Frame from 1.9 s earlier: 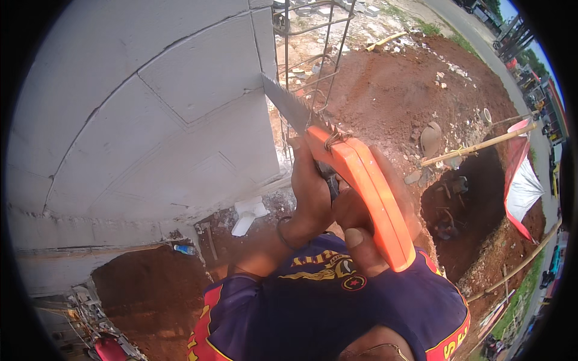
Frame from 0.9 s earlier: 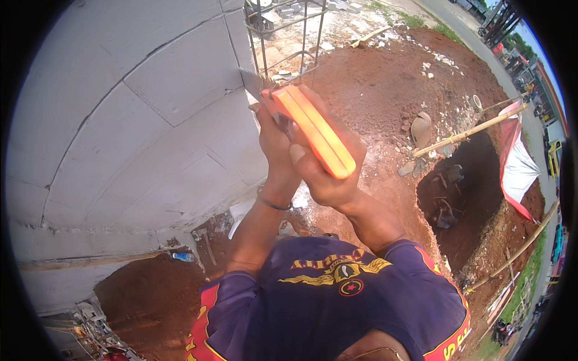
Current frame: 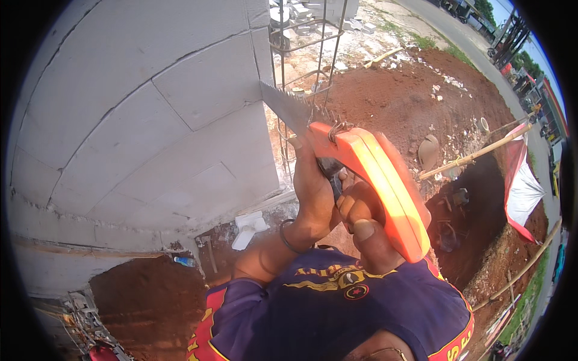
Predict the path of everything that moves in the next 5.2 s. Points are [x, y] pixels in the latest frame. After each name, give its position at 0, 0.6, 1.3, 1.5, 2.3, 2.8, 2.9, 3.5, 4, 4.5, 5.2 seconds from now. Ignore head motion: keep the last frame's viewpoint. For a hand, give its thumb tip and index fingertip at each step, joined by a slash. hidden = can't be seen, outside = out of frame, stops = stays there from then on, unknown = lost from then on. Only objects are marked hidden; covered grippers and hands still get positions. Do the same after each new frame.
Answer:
hand saw with orange handle: [314, 132] [286, 82] [281, 76] [303, 102] [285, 63] [291, 136] [295, 135] [295, 112] [316, 85] [304, 54] [257, 46]
left hand: [287, 129]/[320, 122] [268, 104]/[296, 97] [268, 101]/[299, 90] [279, 110]/[310, 95] [263, 88]/[288, 70] [286, 146]/[295, 138] [286, 144]/[298, 137] [280, 121]/[309, 115] [296, 105]/[336, 87] [299, 74]/[350, 64] [249, 56]/[286, 33]
right hand: [325, 184]/[321, 129] [295, 122]/[300, 81] [301, 125]/[306, 78] [329, 148]/[343, 81] [300, 95]/[297, 87] [303, 196]/[302, 172] [313, 196]/[312, 167] [314, 164]/[312, 131] [367, 98]/[362, 123] [446, 27]/[430, 86] [272, 21]/[262, 31]

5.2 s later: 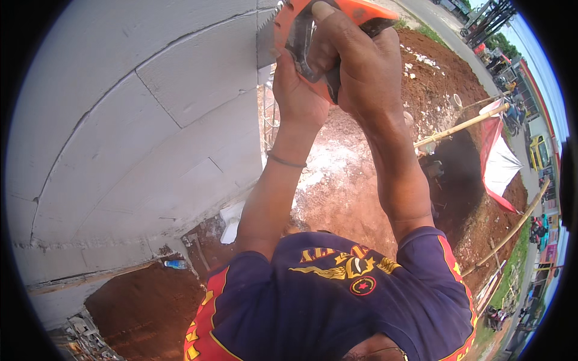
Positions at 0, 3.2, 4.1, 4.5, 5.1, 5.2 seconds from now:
hand saw with orange handle: [284, 29] [342, 22] [309, 77] [322, 73] [331, 98] [344, 143]
left hand: [265, 39]/[304, 16] [350, 10]/outside [286, 79]/[306, 82] [297, 86]/[308, 95] [306, 104]/[313, 112] [301, 125]/[317, 136]

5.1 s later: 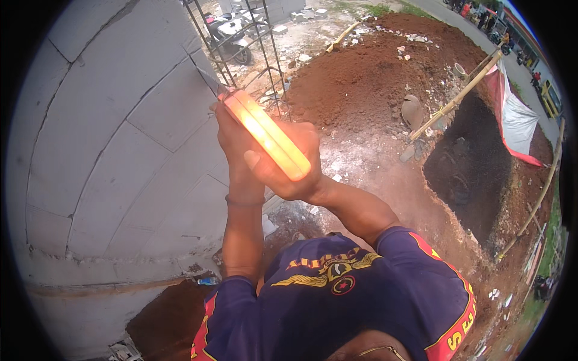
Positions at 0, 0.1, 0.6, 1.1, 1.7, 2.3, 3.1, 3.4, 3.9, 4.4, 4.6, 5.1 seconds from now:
hand saw with orange handle: [228, 98] [248, 127] [249, 128] [250, 129] [225, 98] [216, 81] [247, 148] [217, 102] [272, 175] [261, 142] [261, 143] [269, 155]
left hand: [232, 109]/[244, 113] [233, 125]/[251, 130] [227, 118]/[251, 125] [228, 120]/[253, 123] [217, 97]/[234, 105] [217, 87]/[226, 92] [225, 127]/[243, 133] [211, 105]/[227, 107] [263, 172]/[276, 179] [252, 149]/[267, 149] [253, 149]/[266, 151] [260, 161]/[274, 160]
right hand: [252, 163]/[257, 147] [264, 193]/[260, 161] [255, 186]/[260, 170] [259, 191]/[258, 169] [238, 161]/[234, 139] [231, 137]/[240, 132] [256, 188]/[250, 171] [228, 158]/[224, 130] [288, 228]/[287, 194] [295, 205]/[285, 170] [302, 191]/[289, 177] [286, 189]/[286, 180]

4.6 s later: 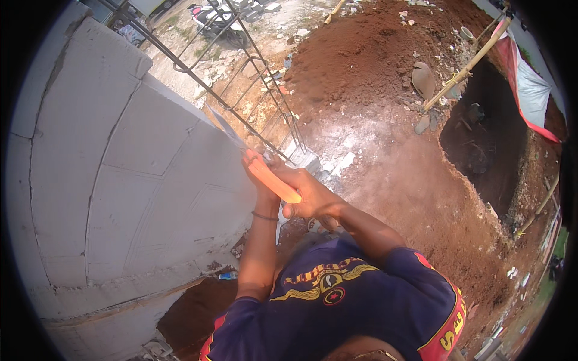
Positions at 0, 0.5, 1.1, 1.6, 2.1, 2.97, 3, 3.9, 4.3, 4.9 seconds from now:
hand saw with orange handle: [247, 153] [261, 162] [267, 164] [257, 152] [240, 142] [233, 140] [228, 136] [235, 137] [292, 158] [284, 161]
left hand: [244, 155]/[259, 155] [254, 166]/[270, 164] [243, 154]/[261, 154] [242, 147]/[257, 144] [232, 138]/[245, 138] [235, 142]/[247, 140] [233, 140]/[245, 138] [232, 141]/[244, 141] [308, 166]/[323, 164] [301, 173]/[319, 172]
right hand: [290, 221]/[281, 193] [280, 205]/[280, 192] [283, 195]/[286, 189] [275, 183]/[282, 177] [270, 178]/[274, 169] [265, 176]/[274, 171] [262, 174]/[272, 169] [267, 174]/[276, 170] [337, 196]/[328, 172] [342, 206]/[327, 194]

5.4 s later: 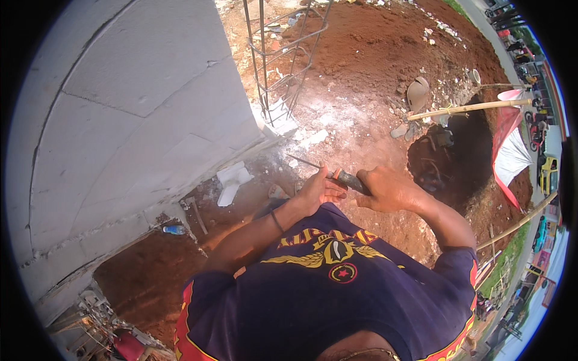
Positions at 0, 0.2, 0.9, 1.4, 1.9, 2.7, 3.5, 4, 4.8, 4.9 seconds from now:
hand saw with orange handle: [323, 170] [327, 162] [358, 127] [408, 139] [421, 145] [367, 154] [363, 158] [333, 122] [314, 142] [317, 141]
left hand: [325, 166]/[342, 178] [300, 162]/[308, 171] [311, 109]/[314, 115] [345, 94]/[342, 69] [337, 148]/[325, 147] [397, 236]/[390, 190] [410, 291]/[414, 205] [291, 115]/[269, 122] [262, 134]/[239, 146] [263, 137]/[241, 149]
right hand: [359, 201]/[363, 187] [338, 177]/[338, 180] [346, 199]/[353, 185] [425, 195]/[431, 187] [480, 122]/[491, 118] [359, 88]/[364, 88] [366, 94]/[371, 92] [393, 87]/[399, 84] [366, 103]/[370, 92] [348, 117]/[349, 106]

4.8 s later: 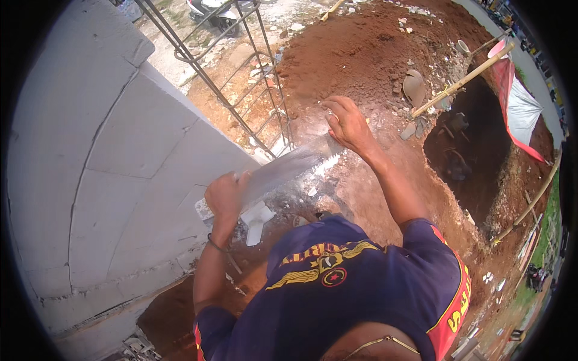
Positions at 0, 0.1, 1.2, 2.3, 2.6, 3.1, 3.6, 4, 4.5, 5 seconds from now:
hand saw with orange handle: [294, 165] [296, 164] [299, 185] [289, 186] [291, 188] [299, 193] [296, 183] [309, 196] [308, 187] [308, 208]
left hand: [246, 170]/[231, 184] [248, 173]/[234, 186] [261, 186]/[254, 200] [289, 208]/[284, 193] [290, 217]/[287, 198] [297, 212]/[289, 198] [273, 179]/[260, 181] [283, 195]/[267, 202] [260, 195]/[246, 206] [252, 216]/[251, 237]
right hand: [336, 114]/[336, 103] [320, 133]/[318, 123] [299, 171]/[313, 172] [309, 140]/[301, 134] [305, 154]/[304, 146] [303, 181]/[289, 169] [292, 181]/[302, 175] [302, 189]/[312, 186] [313, 176]/[329, 172] [322, 172]/[340, 177]

